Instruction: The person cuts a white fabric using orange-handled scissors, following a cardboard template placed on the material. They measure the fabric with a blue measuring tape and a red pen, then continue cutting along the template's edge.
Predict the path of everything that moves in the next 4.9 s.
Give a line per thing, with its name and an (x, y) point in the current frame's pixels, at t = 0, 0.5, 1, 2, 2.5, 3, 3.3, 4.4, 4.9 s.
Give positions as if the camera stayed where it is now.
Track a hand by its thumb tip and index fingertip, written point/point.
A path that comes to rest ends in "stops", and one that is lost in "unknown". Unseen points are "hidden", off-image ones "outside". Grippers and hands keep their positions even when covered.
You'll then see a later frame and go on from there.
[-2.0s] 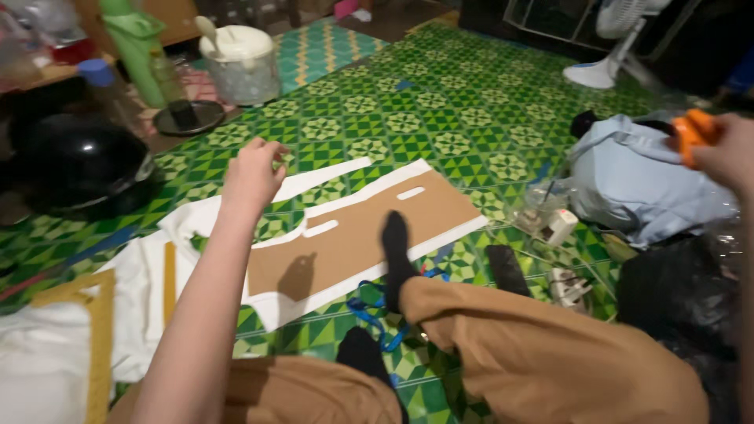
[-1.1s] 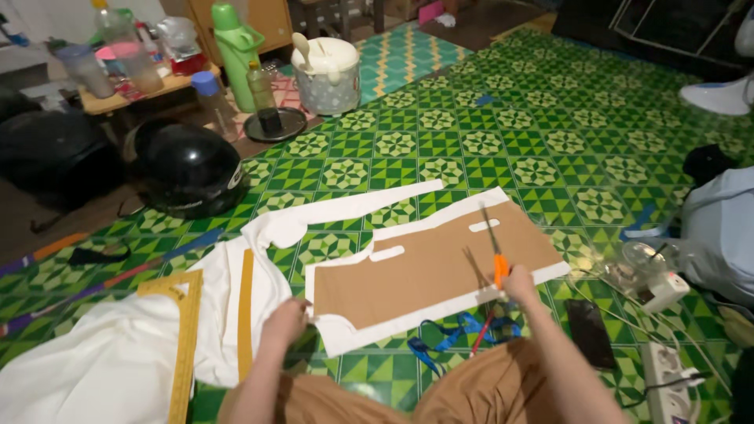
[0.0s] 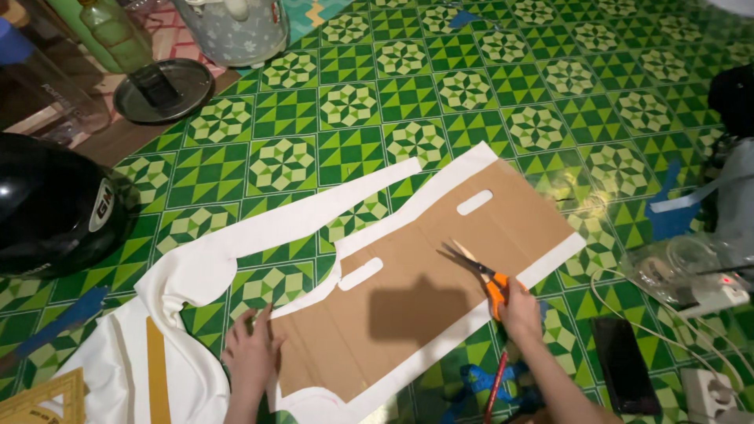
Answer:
orange-handled scissors: (485, 277) (487, 207) (479, 160) (544, 278) (585, 350) (580, 359) (560, 352) (576, 369) (576, 369)
brown cardboard template: (422, 286) (431, 228) (447, 198) (443, 203) (468, 197) stops
cut white fabric panel: (316, 406) (376, 325) (446, 288) (504, 308) (536, 316) stops
blue measuring tape: (483, 384) (483, 384) (483, 384) (483, 384) outside outside outside outside outside
red pen: (496, 384) (496, 384) (496, 384) (496, 384) (496, 384) (496, 384) (496, 384) (410, 394) outside
left hand: (285, 339)/(267, 307) (332, 296)/(341, 277) (393, 294)/(398, 273) (435, 310)/(436, 296) (441, 395)/(451, 375) (392, 372)/(392, 364) (330, 366)/(325, 360) (360, 411)/(348, 406) (389, 415)/(389, 405)
right hand: (502, 302)/(508, 286) (502, 220)/(504, 207) (497, 170)/(497, 162) (528, 288)/(540, 290) (560, 352)/(575, 373) (572, 365)/(567, 367) (557, 369)/(565, 373) (414, 393)/(404, 387) (444, 410)/(444, 395)

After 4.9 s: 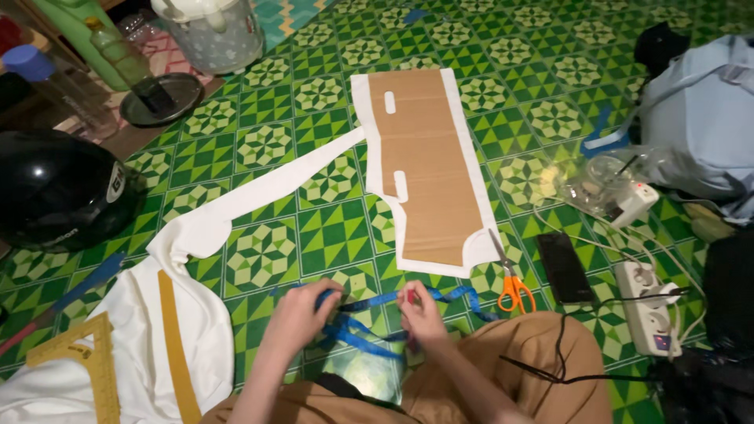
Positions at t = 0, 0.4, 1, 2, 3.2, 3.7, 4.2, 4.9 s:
blue measuring tape: (365, 309) (403, 282) (427, 276) (420, 274) (420, 276) (418, 281) (400, 278) (412, 278)
red pen: (412, 300) (438, 269) (502, 197) (494, 206) (498, 210) (506, 220) stops
left hand: (339, 294)/(340, 290) (406, 266)/(405, 249) (441, 199)/(436, 197) (436, 207)/(429, 205) (439, 210)/(432, 207) (435, 211)/(424, 208) (412, 210)/(401, 214) (412, 214)/(414, 203)
right hand: (394, 305)/(393, 295) (425, 275)/(420, 267) (483, 210)/(487, 209) (484, 211)/(479, 205) stops

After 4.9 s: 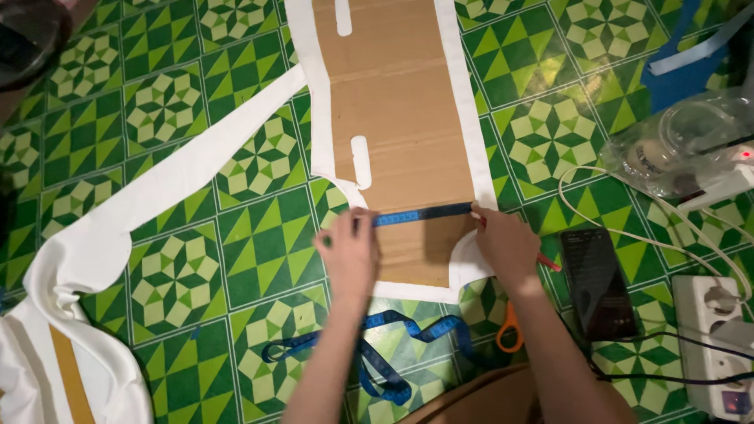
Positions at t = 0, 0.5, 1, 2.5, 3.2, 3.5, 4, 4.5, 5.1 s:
blue measuring tape: (375, 320) (351, 316) stops
red pen: (512, 240) (510, 239) (422, 209) (416, 212) (411, 215) (409, 215) stops
left hand: (371, 230)/(374, 215) (413, 247)/(399, 218) (413, 246)/(400, 217) (412, 246)/(400, 217) (412, 246)/(400, 218) stops
right hand: (478, 217)/(474, 207) (479, 216)/(474, 205) (440, 204)/(427, 205) (423, 213)/(414, 210) (419, 215)/(409, 209) (415, 219)/(407, 212) (411, 221)/(403, 214) stops

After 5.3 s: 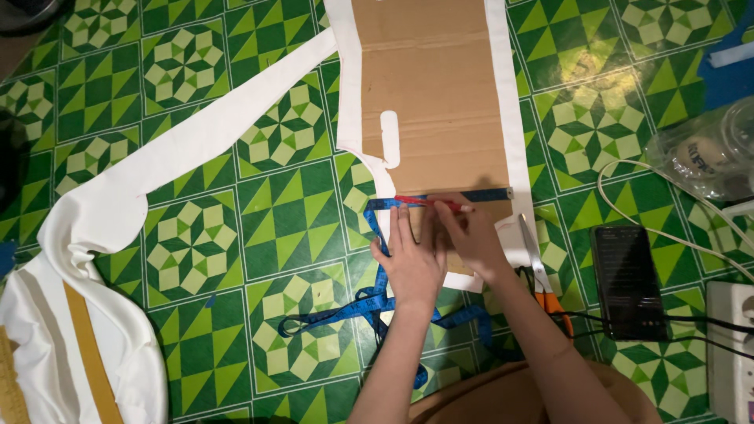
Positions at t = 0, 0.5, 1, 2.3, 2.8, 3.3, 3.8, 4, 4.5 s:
orange-handled scissors: (543, 285) (543, 285) (543, 285) (543, 285) (543, 285) (543, 285) (551, 283) (550, 297) (417, 382)
blue measuring tape: (370, 304) (371, 305) (372, 304) (369, 308) (373, 309) (373, 315) (386, 310) (361, 319) (364, 303)
red pen: (434, 204) (475, 192) (477, 184) (426, 179) (508, 163) (549, 208) (529, 210) stops
left hand: (439, 238)/(428, 207) (436, 236)/(430, 205) (440, 238)/(431, 206) (441, 238)/(424, 209) (438, 241)/(431, 213) (422, 277)/(423, 257) (322, 317)/(322, 306) (244, 384)/(237, 371) (320, 309)/(321, 290)
right hand: (440, 207)/(431, 203) (495, 184)/(494, 165) (457, 186)/(448, 180) (412, 190)/(403, 188) (493, 169)/(484, 180) (538, 226)/(556, 229) (544, 303)/(562, 278) (543, 309)/(563, 299) (419, 348)/(426, 367)

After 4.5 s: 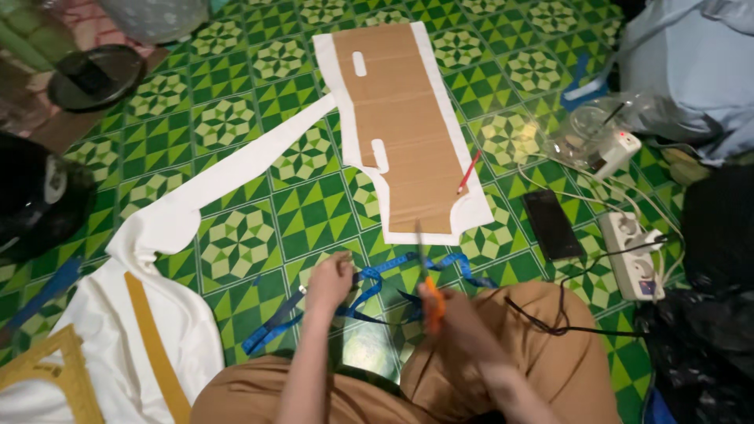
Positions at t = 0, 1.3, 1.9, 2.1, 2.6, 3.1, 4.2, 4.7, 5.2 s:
orange-handled scissors: (428, 286) (381, 267) (388, 257) (390, 256) (389, 248) (392, 250) stops
left hand: (348, 265)/(347, 254) (372, 244)/(375, 232) (386, 230)/(384, 221) (385, 226)/(383, 218) (380, 227)/(377, 219) (389, 234)/(377, 223) (385, 235)/(377, 219) stops
right hand: (423, 286)/(429, 302) (397, 285)/(389, 306) (405, 282)/(394, 295) (405, 278)/(394, 299) (399, 272)/(394, 299) (397, 274)/(393, 303) stops

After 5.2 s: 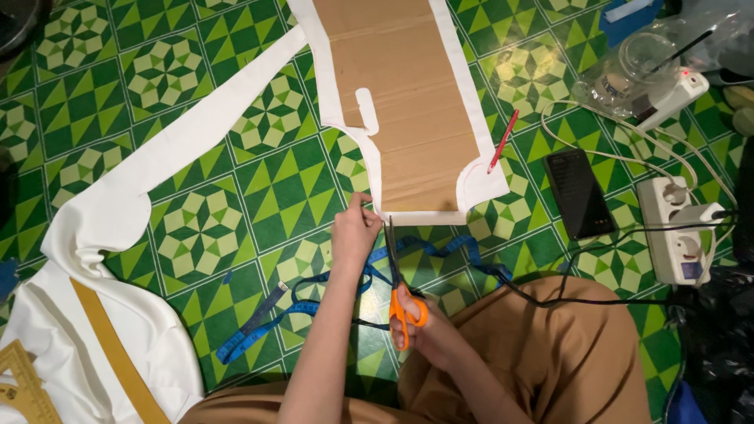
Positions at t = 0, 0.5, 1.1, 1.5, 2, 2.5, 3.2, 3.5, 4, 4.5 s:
orange-handled scissors: (398, 289) (395, 291) (396, 296) (393, 296) (389, 283) (385, 274) (381, 267) stops
left hand: (379, 219)/(370, 202) (380, 220)/(364, 201) (378, 216)/(357, 196) (377, 215)/(358, 197) (370, 209)/(357, 200) (370, 204)/(358, 197) stops
right hand: (402, 284)/(398, 313) (401, 289)/(395, 315) (401, 292)/(397, 324) (401, 292)/(393, 321) (394, 280)/(390, 308) (382, 275)/(385, 300) (378, 270)/(383, 294) stops

